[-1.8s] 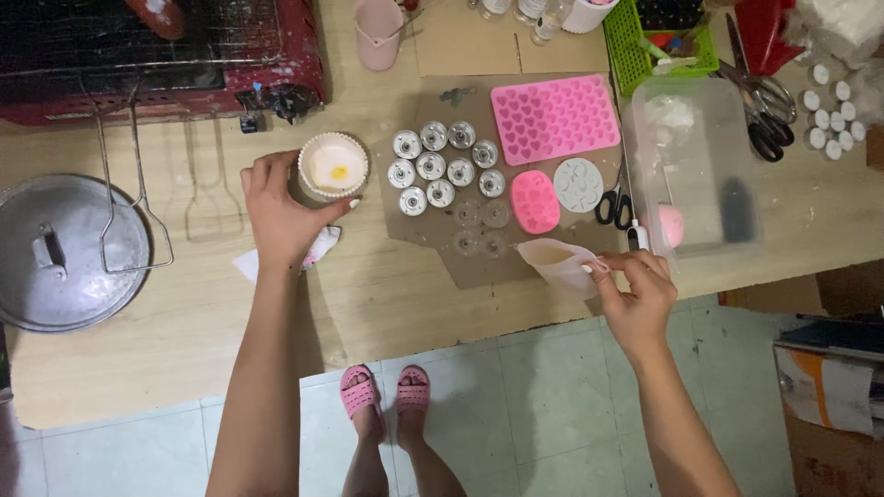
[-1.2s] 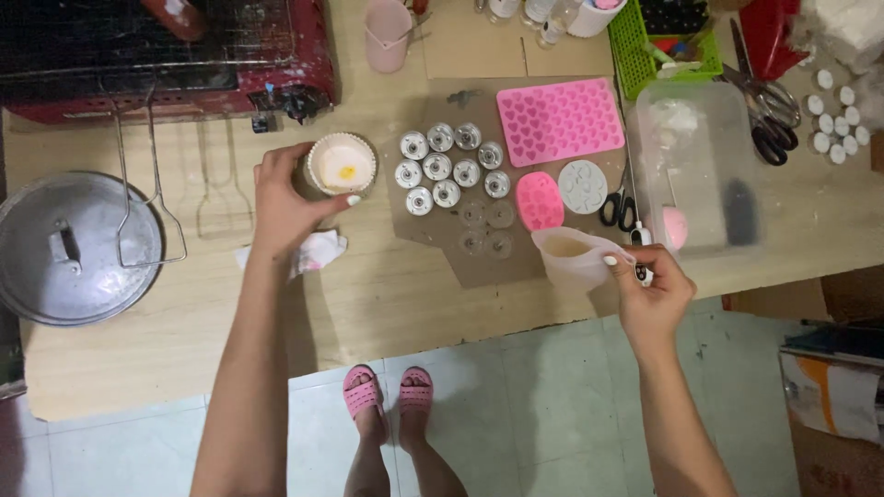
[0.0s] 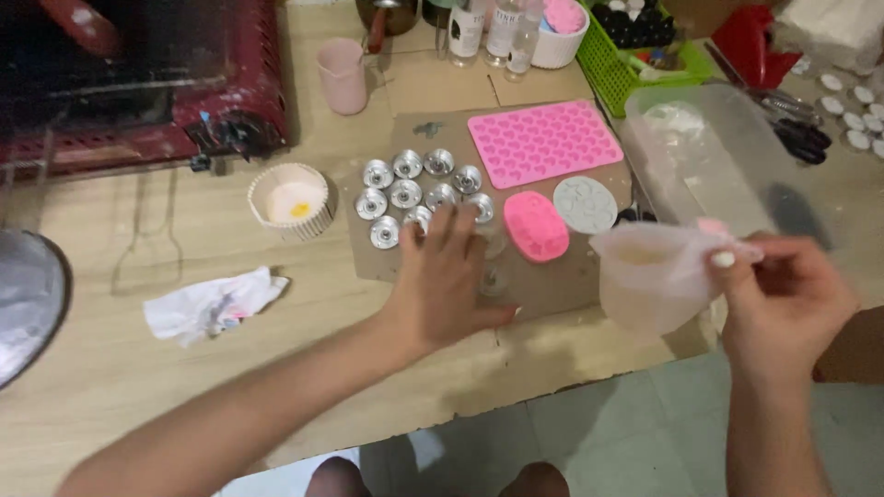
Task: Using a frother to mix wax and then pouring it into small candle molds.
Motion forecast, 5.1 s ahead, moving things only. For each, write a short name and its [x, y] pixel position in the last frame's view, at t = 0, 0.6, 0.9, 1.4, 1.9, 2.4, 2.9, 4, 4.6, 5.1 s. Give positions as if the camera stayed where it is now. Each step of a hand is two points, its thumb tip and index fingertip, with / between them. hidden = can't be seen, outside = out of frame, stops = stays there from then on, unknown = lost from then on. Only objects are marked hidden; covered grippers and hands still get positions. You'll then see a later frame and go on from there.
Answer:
translucent silicone pouring cup: [655, 276] [629, 257] [613, 263] [596, 270] [592, 274] [594, 257] [572, 261] [566, 248] [560, 218] [560, 212]
left hand: [510, 316]/[474, 248] [503, 292]/[478, 248] [503, 297]/[476, 247] [417, 346]/[390, 293] [381, 398]/[346, 341] [385, 391]/[354, 343] [396, 385]/[374, 341] [399, 389]/[379, 344] [399, 397]/[379, 347] [399, 389]/[378, 342]
right hand: [724, 251]/[736, 259] [676, 221]/[693, 227] [650, 233]/[665, 235] [626, 237]/[641, 237] [620, 244]/[635, 240] [625, 224]/[642, 225] [602, 225]/[619, 223] [599, 213]/[616, 212] [585, 183]/[607, 182] [585, 178]/[604, 180]

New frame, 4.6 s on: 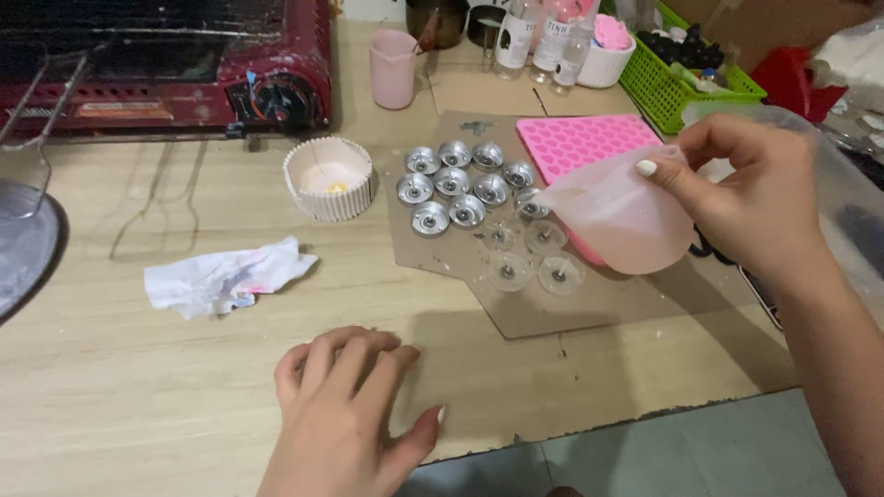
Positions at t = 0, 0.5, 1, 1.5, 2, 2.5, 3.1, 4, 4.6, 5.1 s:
translucent silicone pouring cup: [622, 208] [620, 204] [671, 208] [861, 273] [859, 315] [774, 342] [781, 332] outside hidden hidden
left hand: [433, 420]/[411, 352] [432, 412]/[409, 349] [425, 428]/[388, 341] [448, 425]/[375, 320] outside/[369, 369] outside/[361, 379] outside/[364, 396] [432, 496]/[347, 370] [433, 468]/[362, 361] [434, 490]/[360, 370]
right hand: [652, 164]/[677, 164] [651, 161]/[672, 164] [752, 159]/[761, 170] outside outside [844, 298]/[876, 291] outside outside unknown

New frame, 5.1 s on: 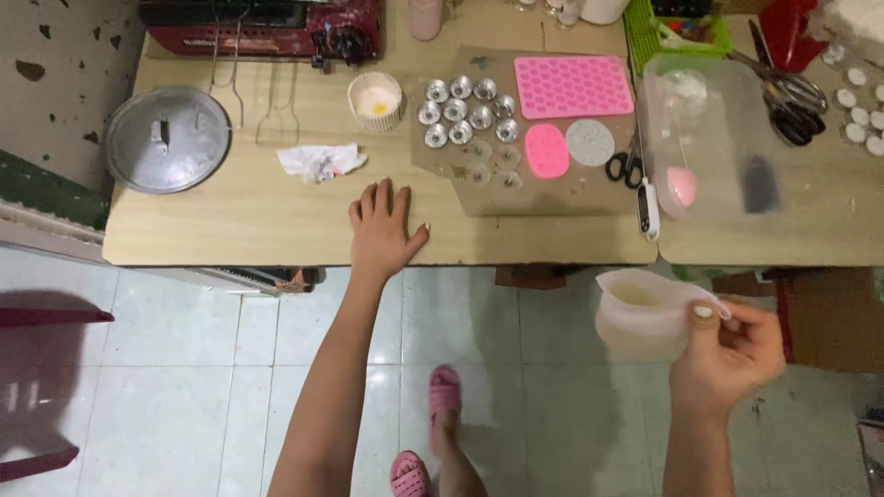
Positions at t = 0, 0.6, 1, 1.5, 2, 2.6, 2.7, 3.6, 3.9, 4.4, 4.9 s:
translucent silicone pouring cup: [644, 312] [587, 159] [573, 126] [565, 122] [565, 119] [567, 122] [567, 120] [567, 121] [568, 121] [569, 101] [560, 92]
right hand: [703, 305]/[712, 317] [627, 143]/[641, 144] [603, 105]/[613, 108] [588, 104]/[599, 102] [586, 100]/[597, 99] [586, 102]/[598, 101] [586, 100]/[598, 99] [588, 102]/[599, 97] [588, 101]/[601, 101] [596, 75]/[605, 79] [579, 68]/[592, 68]

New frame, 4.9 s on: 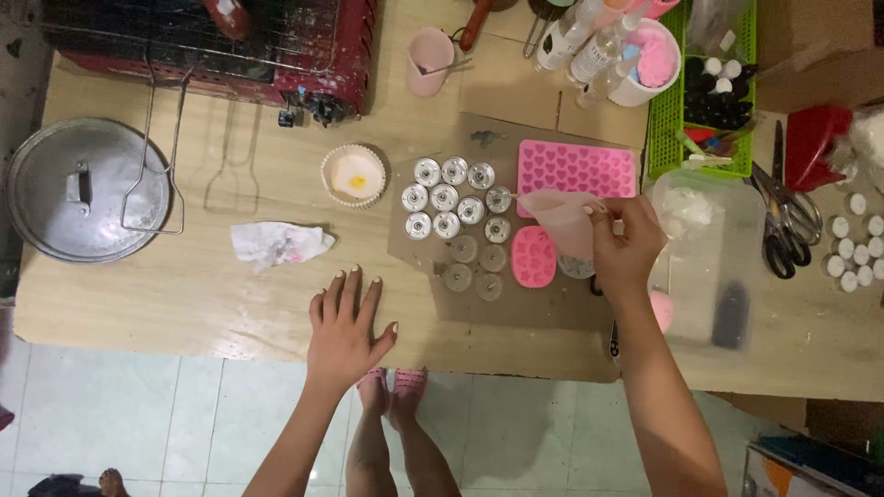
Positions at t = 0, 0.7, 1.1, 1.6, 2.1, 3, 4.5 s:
translucent silicone pouring cup: [564, 221] [567, 221] [568, 219] [567, 201] [564, 215] [565, 210] [549, 192]
right hand: [590, 204]/[603, 207] [592, 204]/[605, 206] [595, 201]/[607, 208] [604, 184]/[615, 189] [594, 198]/[603, 202] [600, 192]/[609, 196] [574, 173]/[588, 178]

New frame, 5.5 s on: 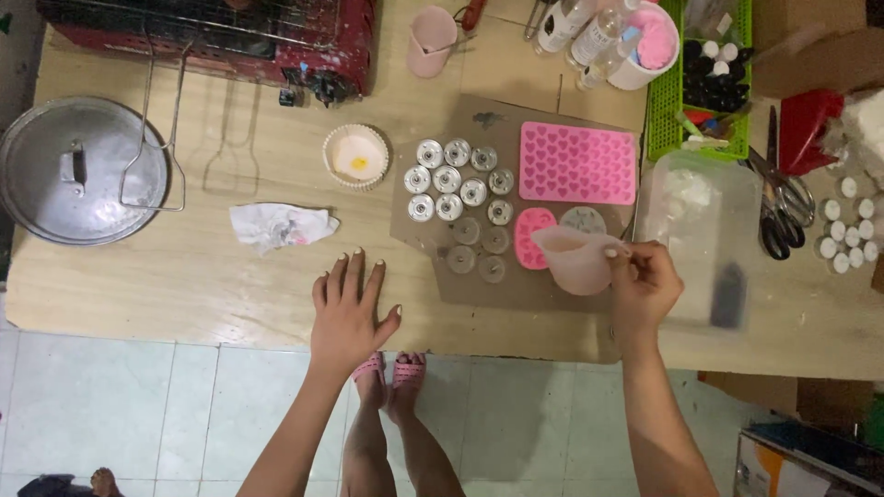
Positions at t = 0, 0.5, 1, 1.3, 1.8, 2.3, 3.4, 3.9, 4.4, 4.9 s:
translucent silicone pouring cup: [575, 258] [560, 271] [556, 271] [556, 271] [573, 285] [553, 302] [555, 293] [526, 287] [539, 280] [543, 254]
right hand: [614, 247]/[623, 252] [588, 262]/[598, 265] [581, 261]/[591, 262] [582, 262]/[589, 261] [608, 279]/[616, 286] [583, 293]/[589, 296] [592, 286]/[596, 289] [555, 276]/[560, 274] [573, 270]/[580, 274] [577, 240]/[586, 245]

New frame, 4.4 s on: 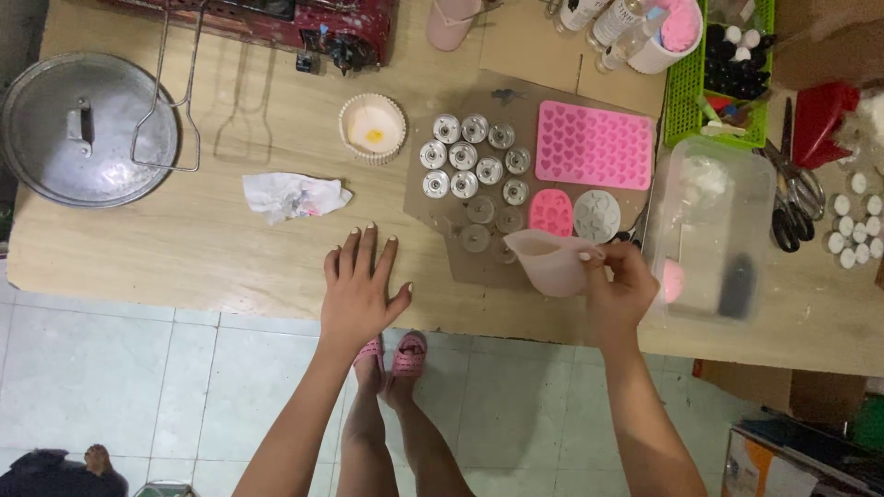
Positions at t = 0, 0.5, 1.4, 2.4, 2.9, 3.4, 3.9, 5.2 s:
translucent silicone pouring cup: [550, 261] [556, 234] [550, 229] [564, 223] [548, 224] [576, 225] [578, 244] [582, 264]
right hand: [585, 252]/[592, 256] [592, 221]/[601, 226] [577, 212]/[587, 214] [604, 206]/[615, 209] [579, 206]/[589, 209] [620, 210]/[627, 217] [611, 229]/[623, 239] [624, 255]/[634, 258]

